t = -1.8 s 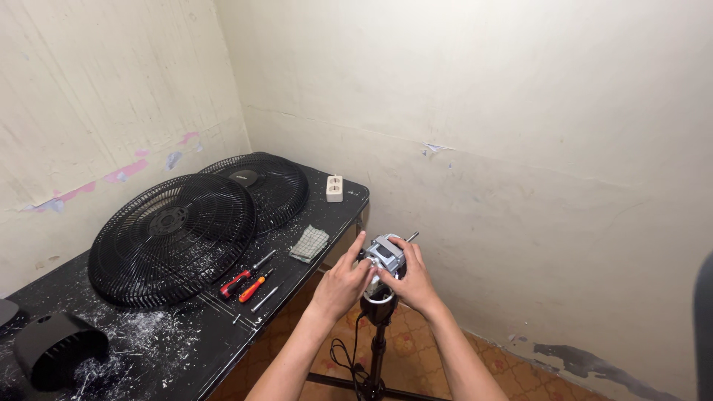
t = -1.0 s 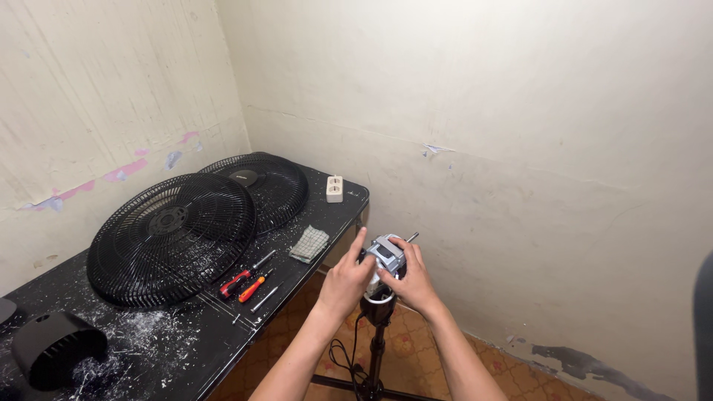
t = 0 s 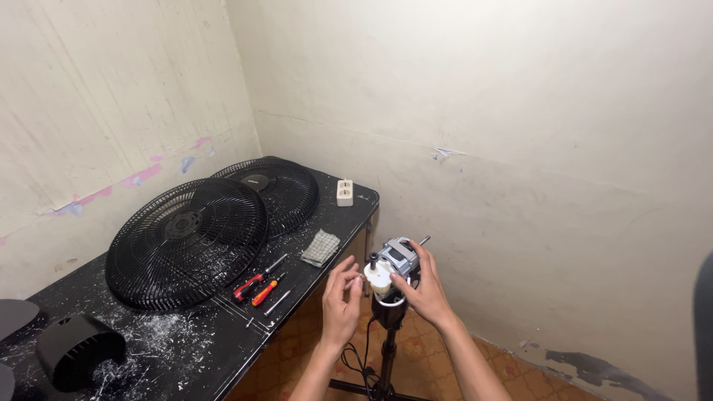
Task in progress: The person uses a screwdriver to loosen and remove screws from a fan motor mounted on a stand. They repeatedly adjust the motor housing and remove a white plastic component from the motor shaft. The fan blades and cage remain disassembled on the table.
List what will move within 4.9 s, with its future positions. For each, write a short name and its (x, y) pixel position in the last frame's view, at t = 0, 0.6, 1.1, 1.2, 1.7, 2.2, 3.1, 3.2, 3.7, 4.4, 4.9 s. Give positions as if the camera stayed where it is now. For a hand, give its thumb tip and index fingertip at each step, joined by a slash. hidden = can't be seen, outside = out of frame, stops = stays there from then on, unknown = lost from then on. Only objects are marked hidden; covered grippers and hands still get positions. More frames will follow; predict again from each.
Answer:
small silver screw: (361, 276) (358, 276) (385, 293) (389, 293) (378, 297) (367, 292) (341, 311) (338, 313) (325, 323) (231, 390) hidden
left hand: (359, 278)/(362, 273) (355, 279)/(361, 279) (380, 295)/(387, 294) (379, 292)/(388, 289) (347, 271)/(386, 249) (326, 274)/(371, 242) (308, 296)/(355, 267) (306, 298)/(351, 270) (312, 325)/(323, 317) (234, 398)/(235, 389) outside
right hand: (393, 276)/(413, 240) (407, 277)/(416, 254) (393, 295)/(388, 286) (396, 295)/(393, 287) (385, 311)/(383, 297) (383, 330)/(381, 307) (362, 336)/(351, 315) (356, 332)/(343, 314) (332, 323)/(325, 317) (232, 389)/(225, 370) outside/(196, 396)

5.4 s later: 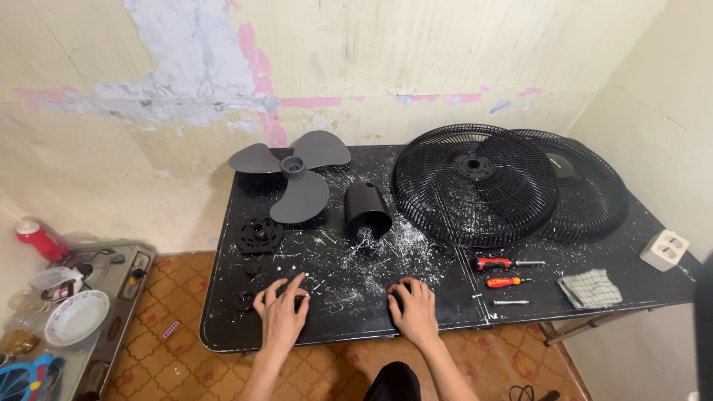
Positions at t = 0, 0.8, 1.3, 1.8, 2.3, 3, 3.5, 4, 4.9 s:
left hand: (306, 299)/(302, 273) (294, 305)/(288, 288) (290, 301)/(287, 297) (296, 299)/(290, 294) (302, 306)/(292, 290) (378, 316)/(385, 314) (431, 306)/(451, 301) outside/(627, 352) outside
right hand: (391, 298)/(391, 291) (391, 299)/(393, 291) (392, 299)/(393, 291) (391, 298)/(393, 290) (392, 299)/(392, 291) (438, 319)/(438, 307) outside outside outside

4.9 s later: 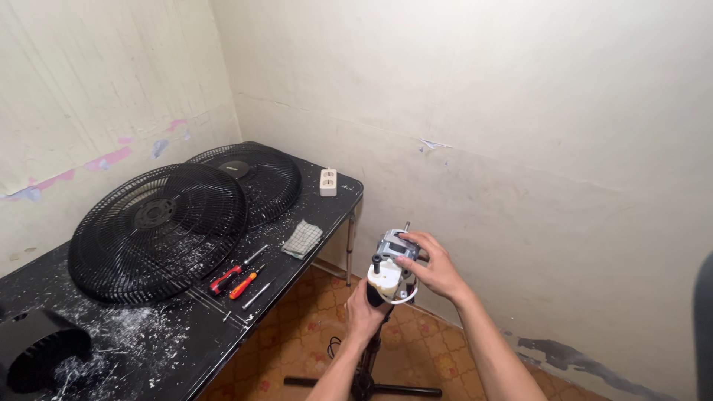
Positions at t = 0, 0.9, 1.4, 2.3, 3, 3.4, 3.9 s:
fan motor on black pedestal stand: (391, 265) (413, 260) (405, 261) (402, 266) (404, 266) (398, 270) (397, 267)
left hand: (392, 298)/(373, 278) (423, 293)/(405, 273) (418, 298)/(391, 262) (406, 295)/(392, 263) (404, 294)/(391, 260) (401, 296)/(388, 263) (349, 299)/(337, 271)
right hand: (398, 259)/(400, 236) (420, 255)/(420, 229) (420, 259)/(430, 233) (406, 296)/(399, 289) (407, 296)/(405, 284) (406, 298)/(402, 287) (397, 306)/(401, 292)

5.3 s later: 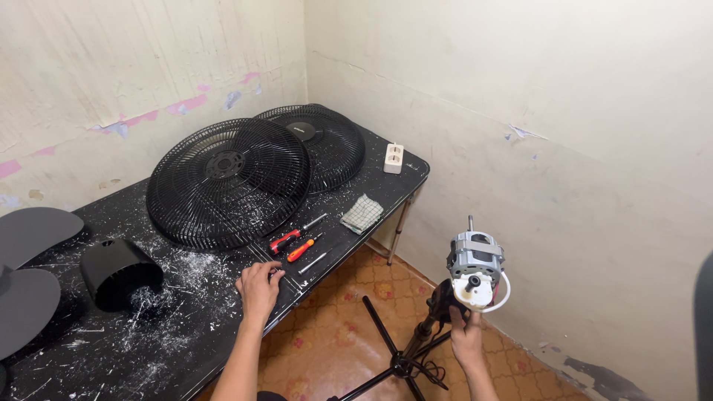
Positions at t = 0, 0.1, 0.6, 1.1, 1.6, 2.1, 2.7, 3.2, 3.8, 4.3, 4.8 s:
fan motor on black pedestal stand: (474, 275) (473, 275) (473, 275) (470, 276) (472, 268) (472, 268) (472, 268) (464, 259) (479, 263) (474, 265) (475, 268)
orange-red screwdriver with yellow collar: (302, 248) (302, 248) (304, 248) (328, 239) (430, 266) (532, 341) (545, 365) (524, 385) (497, 365) (468, 329) (466, 315)
left hand: (284, 271)/(279, 265) (286, 271)/(279, 262) (302, 258)/(291, 247) (328, 250)/(321, 242) (423, 288)/(425, 271) (527, 365)/(531, 357) (476, 297)/(474, 291) (469, 283)/(471, 278) (453, 287)/(463, 290) (457, 290)/(463, 291) (464, 302)/(467, 297)
right hand: (452, 307)/(462, 291) (452, 306)/(462, 290) (451, 305)/(459, 294) (452, 307)/(458, 296) (490, 314)/(486, 310) (547, 348)/(518, 337) (547, 373)/(539, 363) (528, 387)/(518, 380) (496, 367)/(493, 357) (464, 334)/(470, 325) (466, 321)/(465, 310)

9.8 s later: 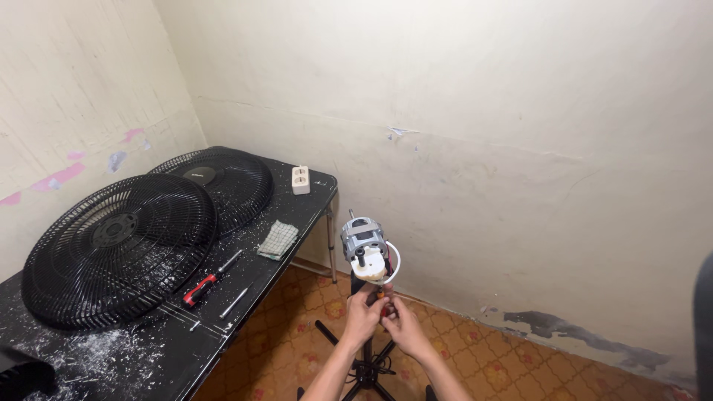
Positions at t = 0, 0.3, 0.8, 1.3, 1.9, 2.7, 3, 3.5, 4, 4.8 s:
orange-red screwdriver with yellow collar: (384, 304) (387, 304) (386, 303) (386, 307) (393, 306) (396, 305) (390, 306) (391, 310) (389, 315) (369, 323)
left hand: (385, 296)/(388, 283) (387, 293)/(388, 276) (382, 281)/(378, 272) (384, 283)/(383, 274) (388, 288)/(386, 281) (389, 291)/(393, 284) (383, 288)/(383, 281) (383, 294)/(387, 289) (381, 296)/(385, 293) (334, 309)/(340, 302)
right hand: (383, 318)/(382, 302) (385, 317)/(382, 306) (381, 316)/(381, 309) (383, 315)/(380, 303) (390, 311)/(390, 305) (390, 308)/(392, 299) (388, 307)/(389, 303) (386, 312)/(387, 299) (386, 320)/(388, 311) (366, 326)/(359, 316)

